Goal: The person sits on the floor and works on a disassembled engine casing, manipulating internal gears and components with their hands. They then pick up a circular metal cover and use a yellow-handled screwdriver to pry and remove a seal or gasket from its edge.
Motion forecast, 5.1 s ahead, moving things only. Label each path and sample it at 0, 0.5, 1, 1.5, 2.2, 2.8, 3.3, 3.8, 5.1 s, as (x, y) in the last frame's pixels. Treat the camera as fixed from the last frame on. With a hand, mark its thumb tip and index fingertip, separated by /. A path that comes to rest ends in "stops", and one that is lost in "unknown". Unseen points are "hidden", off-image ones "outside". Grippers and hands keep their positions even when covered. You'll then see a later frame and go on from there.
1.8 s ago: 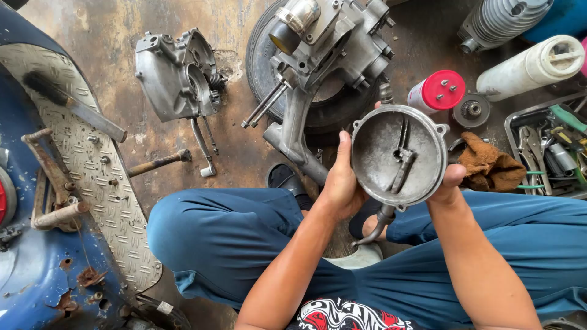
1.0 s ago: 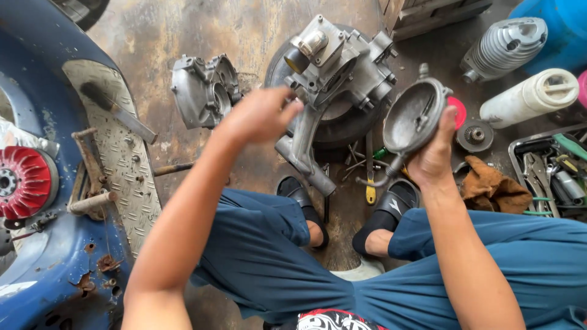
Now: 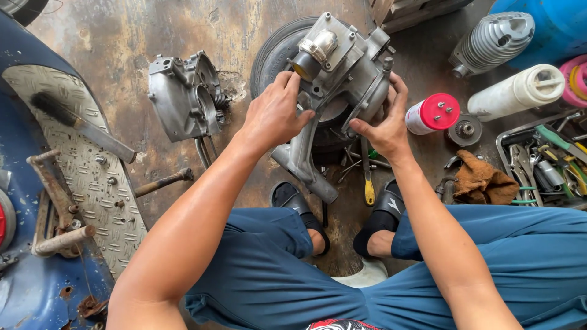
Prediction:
round metal cover: (372, 95) (362, 94) (346, 87) (344, 87) (342, 88) (343, 87) (343, 86) (337, 87) (342, 83)
engine casing with gears and intake pipe: (332, 77) (332, 77) (326, 73) (325, 74) (325, 75) (325, 76) (325, 76) (319, 76) (324, 87)
left hand: (309, 115)/(296, 79) (302, 105)/(296, 85) (298, 103)/(296, 76) (293, 101)/(295, 76) (292, 103)/(295, 80) (290, 103)/(295, 78) (291, 101)/(297, 84) (282, 98)/(293, 77) (290, 96)/(300, 117)
right hand: (343, 127)/(387, 73) (335, 123)/(379, 71) (323, 116)/(365, 62) (321, 115)/(362, 65) (317, 115)/(359, 65) (313, 114)/(358, 64) (313, 112)/(359, 64) (313, 117)/(359, 65) (325, 108)/(355, 55)

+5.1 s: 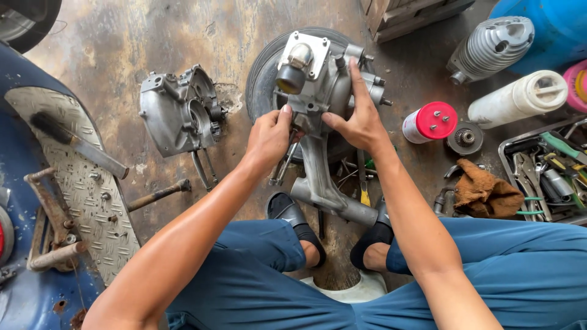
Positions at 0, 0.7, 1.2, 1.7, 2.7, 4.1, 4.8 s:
round metal cover: (339, 92) (335, 95) (348, 102) (346, 99) (353, 126) (337, 119) hidden
engine casing with gears and intake pipe: (321, 96) (317, 97) (330, 99) (329, 97) (339, 103) (325, 111) (341, 118)
left hand: (286, 108)/(298, 129) (286, 105)/(289, 118) (306, 113)/(308, 126) (296, 115)/(302, 122) (328, 22)/(344, 40) (359, 75)/(354, 89) (378, 85)/(370, 97)
right hand: (323, 118)/(352, 63) (307, 134)/(352, 87) (305, 153)/(356, 119) (307, 155)/(354, 121) (309, 163)/(351, 132) (303, 173)/(346, 140) (305, 171)/(328, 160)

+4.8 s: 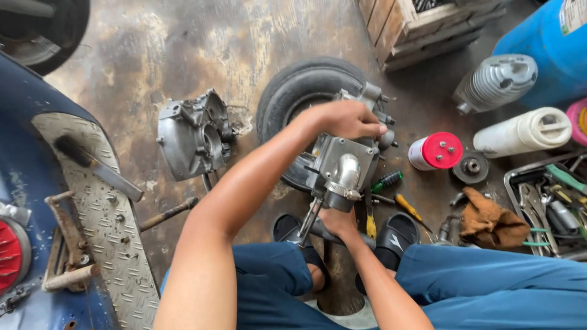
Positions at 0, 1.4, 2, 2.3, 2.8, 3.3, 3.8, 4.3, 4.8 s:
engine casing with gears and intake pipe: (347, 156) (343, 156) (348, 154) (343, 149) (335, 152) (339, 157) (340, 154) (340, 155) (349, 153)
left hand: (383, 132)/(375, 140) (306, 136)/(315, 144) (320, 133)/(327, 148) (308, 142)/(321, 153) (290, 150)/(306, 157) (290, 165)/(301, 170) (291, 163)/(299, 170) (286, 157)/(290, 174) (334, 86)/(336, 101)
right hand: (311, 204)/(333, 192) (306, 215)/(326, 202) (308, 220)/(330, 210) (323, 230)/(349, 211) (350, 239)/(357, 209) (360, 234)/(364, 215) (360, 233)/(364, 212) (363, 230)/(362, 209) (365, 225)/(358, 199)

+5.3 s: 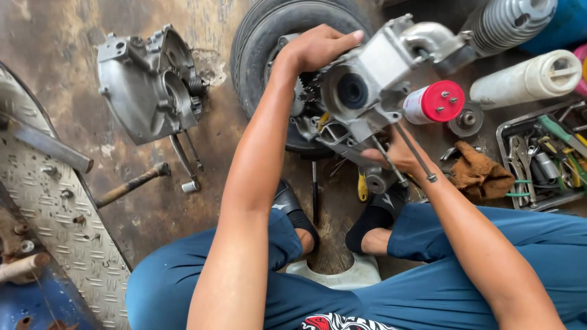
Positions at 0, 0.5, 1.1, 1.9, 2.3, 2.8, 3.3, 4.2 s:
engine casing with gears and intake pipe: (360, 96) (365, 91) (359, 90) (358, 88) (361, 85) (367, 85) (363, 90) (410, 62)
left hand: (358, 37)/(345, 50) (352, 28)/(338, 58) (349, 35)/(344, 49) (349, 38)/(334, 61) (347, 37)/(343, 51) (281, 24)/(292, 39) (297, 42)/(292, 48) outside
right hand: (362, 157)/(376, 103) (400, 138)/(401, 96) (408, 122)/(404, 81) (378, 119)/(411, 68) (379, 118)/(407, 68) (388, 115)/(415, 72) (391, 114)/(415, 73) (431, 104)/(460, 72)

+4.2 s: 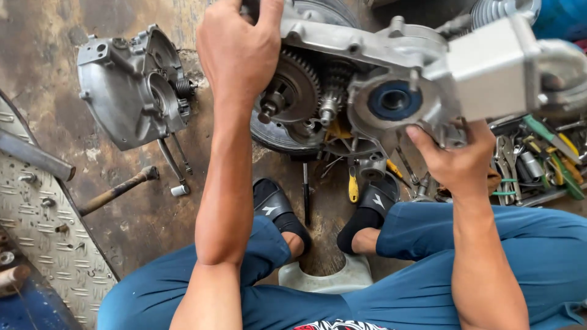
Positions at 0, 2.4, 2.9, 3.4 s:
engine casing with gears and intake pipe: (390, 92) (360, 81) (361, 83) (355, 88)
right hand: (411, 130)/(439, 101) (391, 102)/(404, 73) (387, 103)/(399, 67) (384, 102)/(393, 59)

